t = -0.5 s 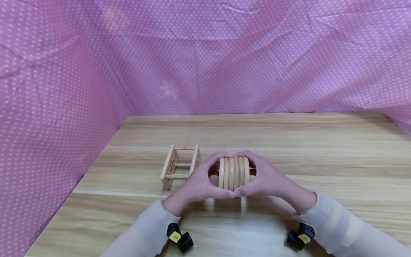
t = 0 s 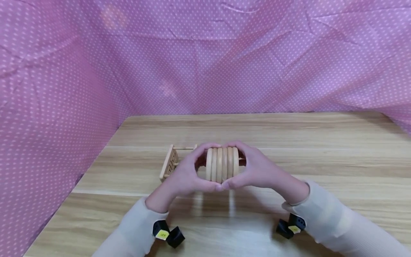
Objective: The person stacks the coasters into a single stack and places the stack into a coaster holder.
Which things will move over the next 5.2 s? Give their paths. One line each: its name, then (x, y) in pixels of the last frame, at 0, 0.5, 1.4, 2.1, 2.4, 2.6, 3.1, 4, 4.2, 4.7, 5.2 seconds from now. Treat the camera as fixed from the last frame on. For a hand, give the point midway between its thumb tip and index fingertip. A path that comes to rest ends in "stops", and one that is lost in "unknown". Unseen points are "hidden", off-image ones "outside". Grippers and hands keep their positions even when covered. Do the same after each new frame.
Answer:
stack of round wooden coasters: (222, 164) (209, 163) (184, 157) (177, 155) (175, 154) (174, 153) (174, 156) (177, 158) stops
left hand: (219, 166) (206, 164) (183, 157) (174, 154) (172, 154) (172, 154) (172, 156) (175, 158) (175, 159) stops
right hand: (218, 167) (205, 165) (184, 160) (174, 157) (172, 156) (172, 155) (173, 157) (175, 158) (176, 159) stops

